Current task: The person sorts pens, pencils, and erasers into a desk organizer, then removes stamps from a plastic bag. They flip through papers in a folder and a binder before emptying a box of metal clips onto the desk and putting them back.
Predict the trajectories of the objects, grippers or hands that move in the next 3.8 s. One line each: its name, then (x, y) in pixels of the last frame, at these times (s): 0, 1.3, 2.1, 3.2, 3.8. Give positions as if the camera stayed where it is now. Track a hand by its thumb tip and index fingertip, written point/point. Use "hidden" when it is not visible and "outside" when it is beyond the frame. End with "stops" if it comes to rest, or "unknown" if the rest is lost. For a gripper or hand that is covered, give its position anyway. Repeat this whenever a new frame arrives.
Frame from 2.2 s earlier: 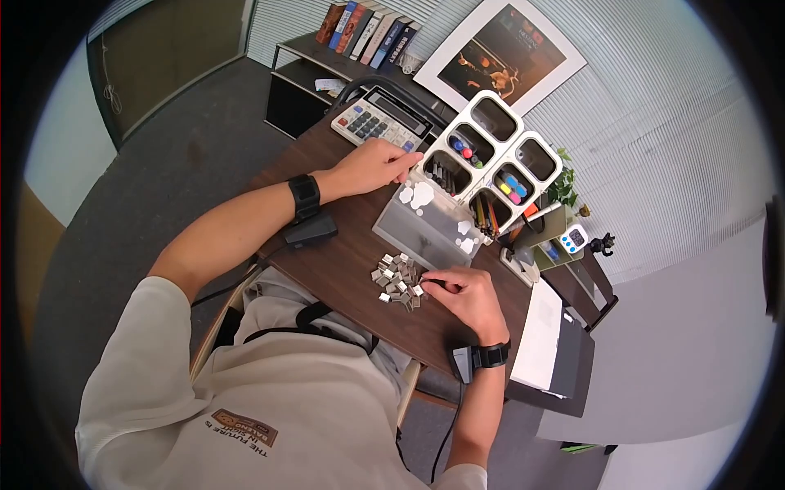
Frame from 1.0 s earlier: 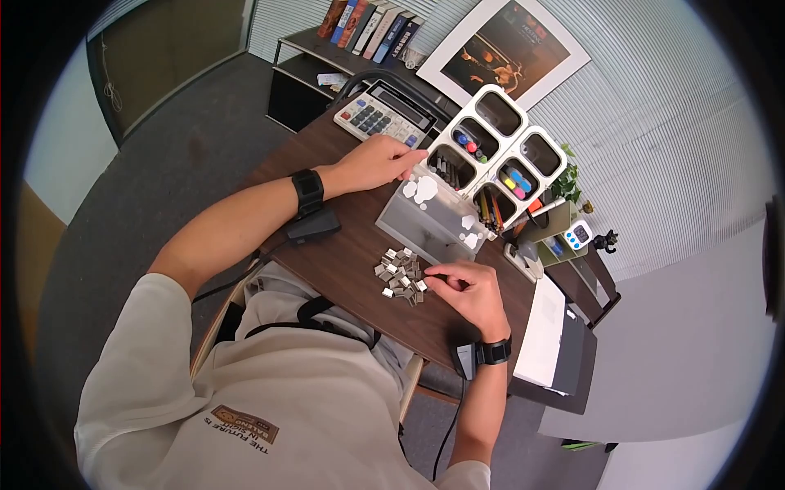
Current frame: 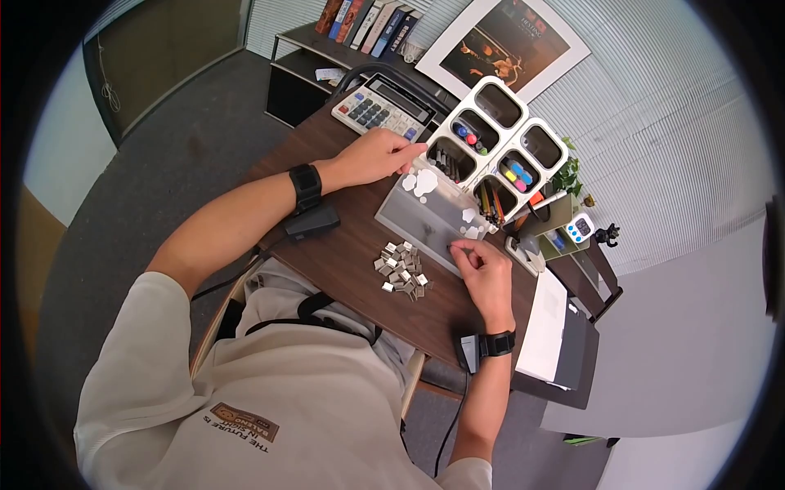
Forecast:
right hand: (455, 253)/(457, 246) (448, 257)/(453, 251) (459, 257)/(454, 251) (421, 297)/(423, 279) (414, 294)/(413, 280)

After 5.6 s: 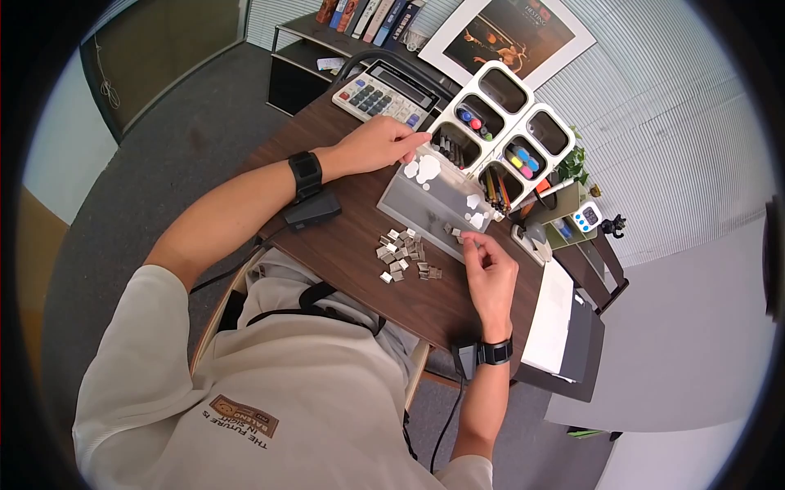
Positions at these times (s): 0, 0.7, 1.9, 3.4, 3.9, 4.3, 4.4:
small silver metal clip: hidden hidden hidden (381, 250) (433, 221) stops
right hand: (465, 242)/(466, 238) (425, 274)/(424, 257) (389, 265)/(401, 254) (388, 257)/(392, 248) (433, 230)/(438, 225) (450, 224)/(450, 218) (455, 224)/(451, 218)

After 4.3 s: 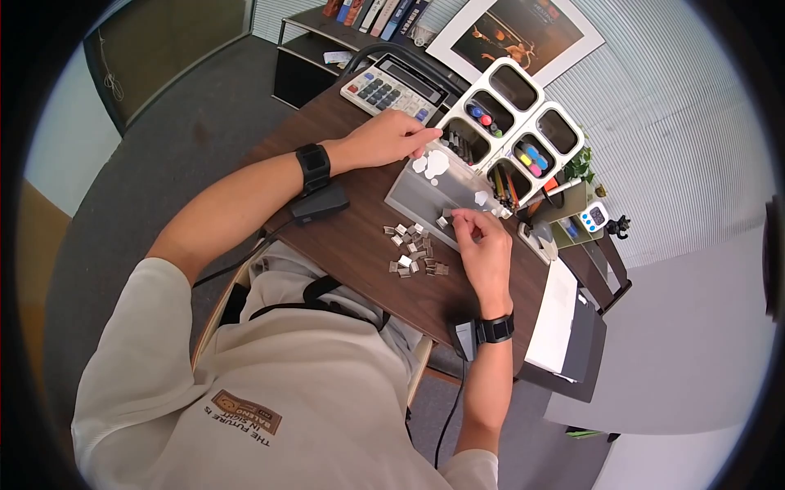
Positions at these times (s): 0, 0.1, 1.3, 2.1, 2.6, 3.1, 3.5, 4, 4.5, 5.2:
small silver metal clip: hidden hidden (400, 256) (452, 222) (450, 222) hidden hidden hidden hidden hidden
small silver metal clip: hidden hidden hidden hidden hidden (418, 242) (426, 237) (461, 231) hidden hidden
right hand: (458, 220)/(458, 214) (464, 220)/(459, 214) (407, 264)/(410, 251) (458, 228)/(462, 221) (455, 230)/(457, 222) (428, 249)/(425, 238) (435, 242)/(434, 231) (464, 223)/(464, 230) (607, 221)/(585, 243) (569, 221)/(558, 235)

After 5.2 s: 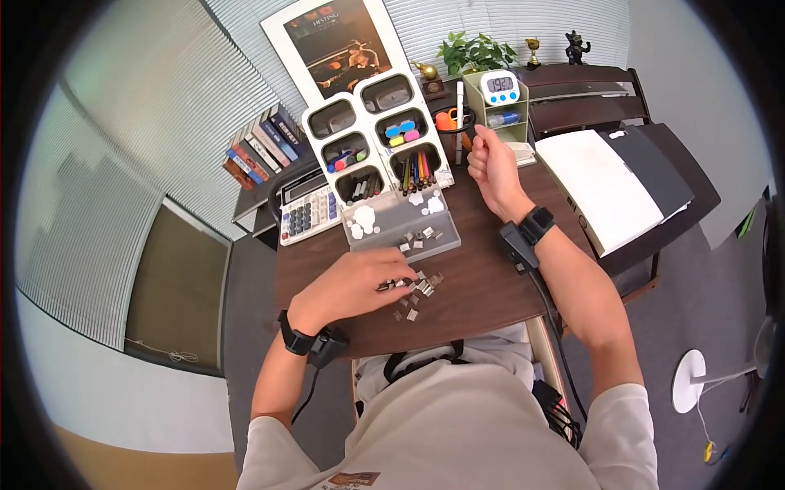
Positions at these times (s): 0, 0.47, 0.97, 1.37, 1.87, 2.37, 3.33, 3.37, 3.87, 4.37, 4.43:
small silver metal clip: hidden (426, 290) (404, 266) (388, 244) stops
small silver metal clip: hidden hidden hidden hidden hidden hidden (412, 268) (405, 263) (377, 253) stops
left hand: (406, 289)/(410, 277) (420, 295)/(422, 286) (398, 277)/(396, 264) (377, 253)/(380, 242) (375, 285)/(381, 275) (399, 324)/(381, 305) (411, 275)/(404, 265) (402, 270)/(396, 260) (364, 255)/(363, 247) (375, 279)/(381, 272) (379, 282)/(385, 275)
right hand: (478, 125)/(484, 146) (471, 132)/(473, 150) (470, 132)/(472, 151) stops

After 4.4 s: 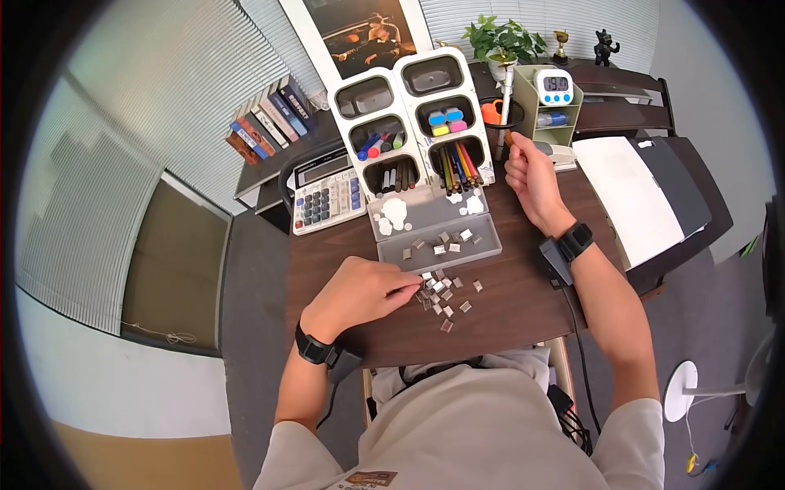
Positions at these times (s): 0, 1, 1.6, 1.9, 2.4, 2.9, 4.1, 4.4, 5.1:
small silver metal clip: hidden (454, 324) (424, 285) (396, 256) (396, 256) (396, 256) (396, 256) (396, 256) hidden
left hand: (413, 290)/(420, 281) (445, 333)/(450, 318) (418, 295)/(420, 285) (383, 261)/(388, 246) (415, 289)/(419, 281) (428, 297)/(439, 287) (433, 308)/(435, 299) (435, 302)/(434, 296) (418, 281)/(424, 272)

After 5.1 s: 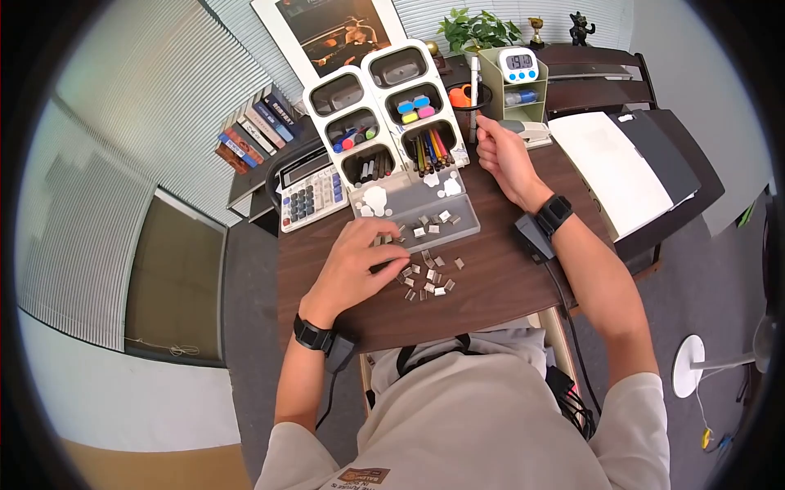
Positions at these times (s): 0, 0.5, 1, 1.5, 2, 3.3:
small silver metal clip: hidden (418, 270) (415, 268) (398, 239) hidden hidden
left hand: (399, 262)/(403, 253) (411, 278)/(414, 270) (410, 274)/(408, 267) (388, 247)/(391, 239) (416, 270)/(432, 255) (384, 244)/(385, 236)

